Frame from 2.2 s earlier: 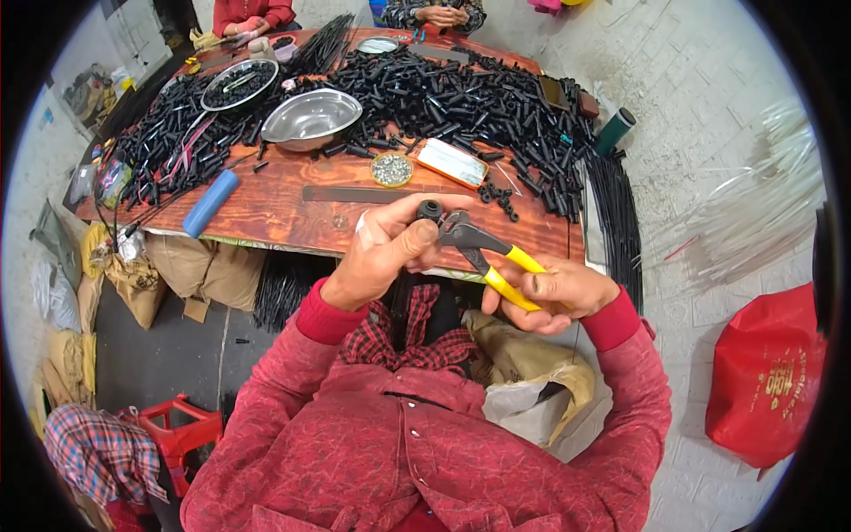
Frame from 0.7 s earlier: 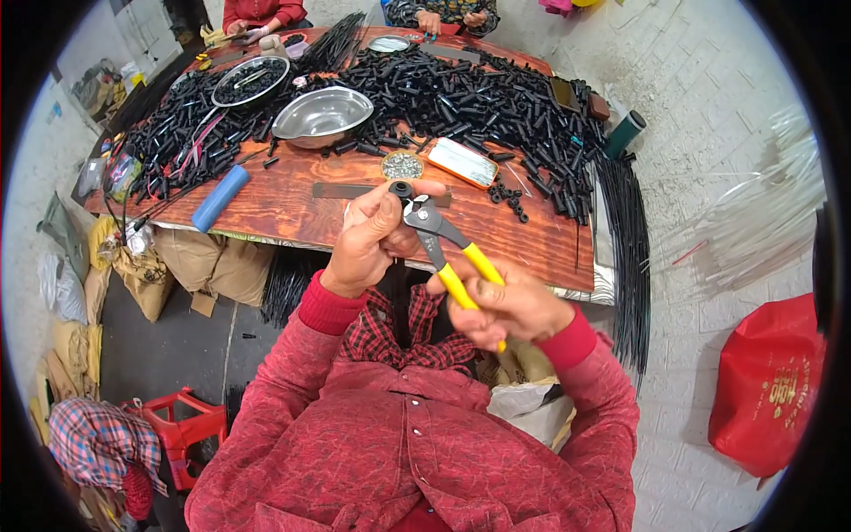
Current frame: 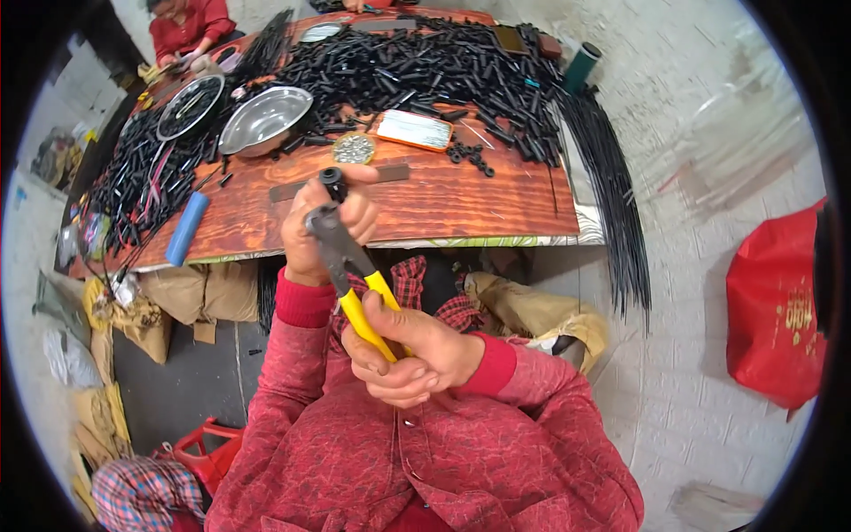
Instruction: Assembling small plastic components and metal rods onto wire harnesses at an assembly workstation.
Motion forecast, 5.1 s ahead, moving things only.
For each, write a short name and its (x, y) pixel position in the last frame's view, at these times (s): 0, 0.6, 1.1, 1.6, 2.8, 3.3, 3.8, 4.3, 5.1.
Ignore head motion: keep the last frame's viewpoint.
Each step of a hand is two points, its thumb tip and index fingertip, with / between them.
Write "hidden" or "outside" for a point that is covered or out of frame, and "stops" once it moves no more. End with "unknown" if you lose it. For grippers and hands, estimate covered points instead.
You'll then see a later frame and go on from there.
yellow-handled pliers: (351, 275) (397, 157) (349, 146) (348, 147) (343, 147) (380, 114) (368, 120) (374, 154) (380, 177)
black rod bundle with plastic hub: (334, 199) (332, 257) (314, 249) (312, 248) (314, 249) (319, 246) (335, 252) (338, 260) (346, 259)
left hand: (304, 181)/(371, 171) (264, 193)/(316, 165) (251, 194)/(297, 164) (263, 187)/(307, 160) (261, 190)/(307, 163) (266, 182)/(312, 158) (321, 172)/(330, 163) (329, 174)/(340, 183) (340, 181)/(346, 188)
right hand: (379, 286)/(379, 367) (399, 178)/(408, 181) (360, 152)/(367, 148) (358, 155)/(369, 148) (354, 156)/(358, 146) (364, 124)/(365, 128) (348, 154)/(346, 162) (360, 174)/(356, 164) (361, 180)/(363, 166)

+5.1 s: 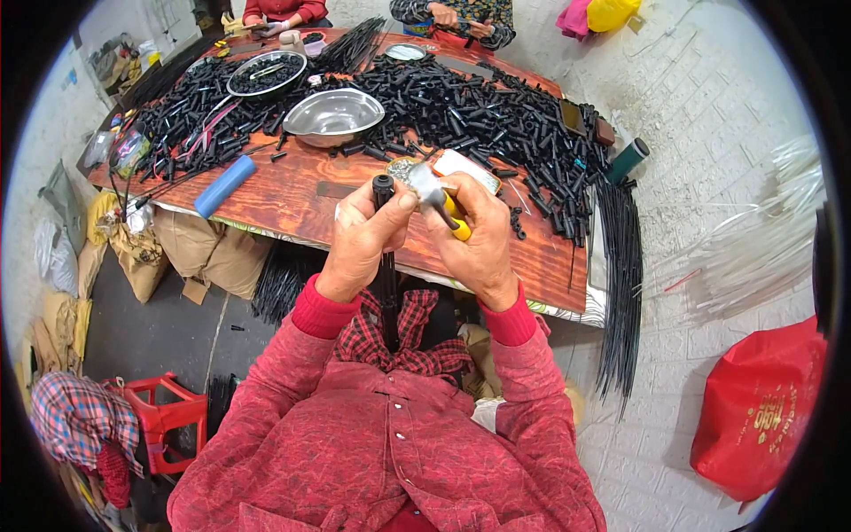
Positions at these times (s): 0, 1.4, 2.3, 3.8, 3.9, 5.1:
yellow-handled pliers: (443, 207) (453, 185) (459, 219) (471, 217) (470, 217) (468, 198)
left hand: (408, 198)/(408, 206) (394, 187)/(422, 171) (392, 186)/(418, 174) (400, 193)/(416, 178) (401, 193)/(416, 177) (378, 177)/(414, 170)
right hand: (425, 204)/(432, 192) (418, 190)/(414, 193) (450, 231)/(466, 239) (460, 228)/(461, 234) (460, 228)/(461, 235) (463, 212)/(471, 193)

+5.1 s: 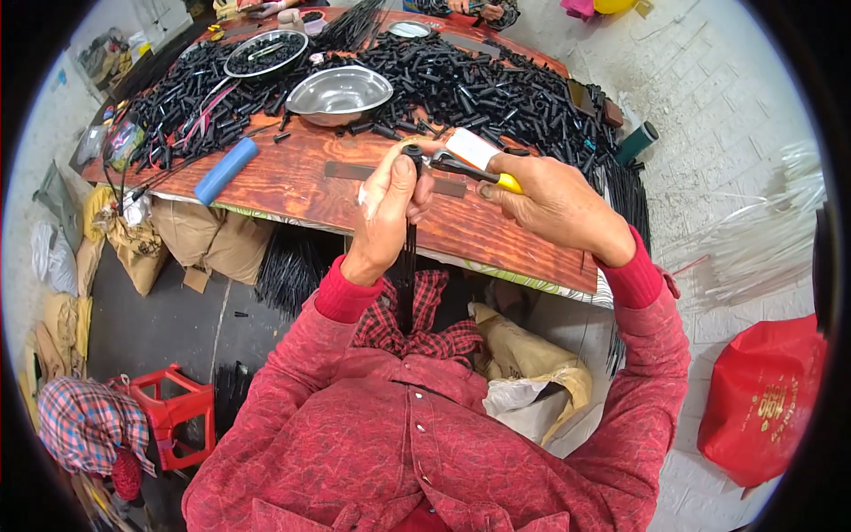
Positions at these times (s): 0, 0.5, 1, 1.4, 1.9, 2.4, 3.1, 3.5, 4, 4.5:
yellow-handled pliers: (487, 177) (497, 181) (488, 212) (467, 225) (461, 226) (451, 224) (463, 227) stops
black rod bundle with plastic hub: (408, 250) (410, 267) (418, 240) (202, 328) hidden hidden hidden hidden hidden hidden
bunch of thin black rods: hidden hidden hidden hidden hidden hidden hidden (634, 271) (643, 263) (648, 260)
left hand: (404, 155)/(438, 149) (426, 161)/(450, 153) (412, 297)/(415, 288) (164, 302)/(175, 287) (278, 317)/(279, 329) (223, 239)/(223, 236) (341, 272)/(346, 268) (364, 280)/(368, 275) (356, 284)/(360, 279) (357, 284)/(362, 280)
right hand: (489, 193)/(496, 173) (497, 192)/(502, 178) (481, 221)/(487, 229) (468, 234)/(477, 210) (464, 236)/(473, 212) (434, 236)/(443, 209) (597, 250)/(600, 249) (616, 267)/(630, 272) (632, 264)/(634, 271) (642, 256)/(647, 262)

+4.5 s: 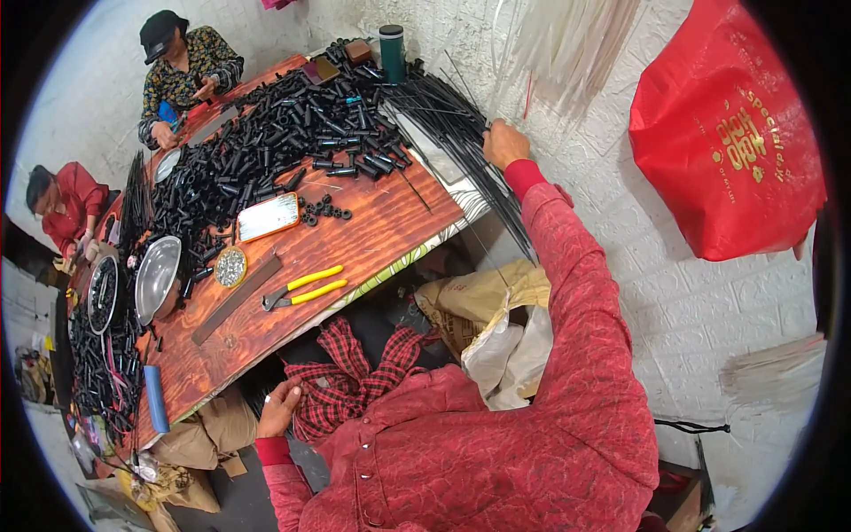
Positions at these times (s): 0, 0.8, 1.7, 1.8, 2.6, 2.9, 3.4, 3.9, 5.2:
bunch of thin black rods: (492, 130) (486, 71) (363, 93) (371, 96) (190, 282) (189, 299) (194, 302) (194, 305) (198, 312)
left hand: (297, 389)/(300, 380) (296, 391)/(299, 382) (302, 392)/(304, 382) (302, 392)/(304, 383) (242, 310)/(252, 291) (216, 314)/(238, 303) (215, 317)/(231, 305) (207, 316)/(222, 307) (217, 318)/(223, 314)
right hand: (484, 133)/(496, 131) (488, 81)/(486, 97) (360, 113)/(366, 129) (357, 120)/(367, 140) (255, 297)/(258, 296) (247, 315)/(251, 322) (243, 316)/(245, 325) (247, 318)/(249, 325) (251, 323)/(256, 322)

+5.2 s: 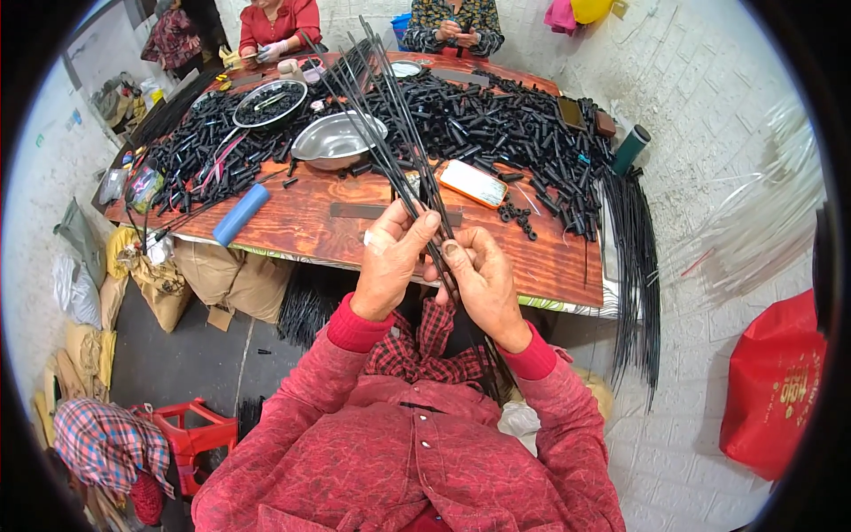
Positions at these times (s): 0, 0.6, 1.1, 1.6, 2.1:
bunch of thin black rods: (420, 197) (429, 207) (412, 203) (404, 201) (405, 201)
left hand: (433, 217)/(433, 218) (382, 195)/(398, 191) (377, 200)/(402, 202) (391, 204)/(410, 200) (401, 206)/(420, 202)
right hand: (450, 245)/(447, 247) (462, 239)/(458, 240) (460, 237)/(457, 238) (447, 240)/(445, 241) (427, 243)/(434, 246)

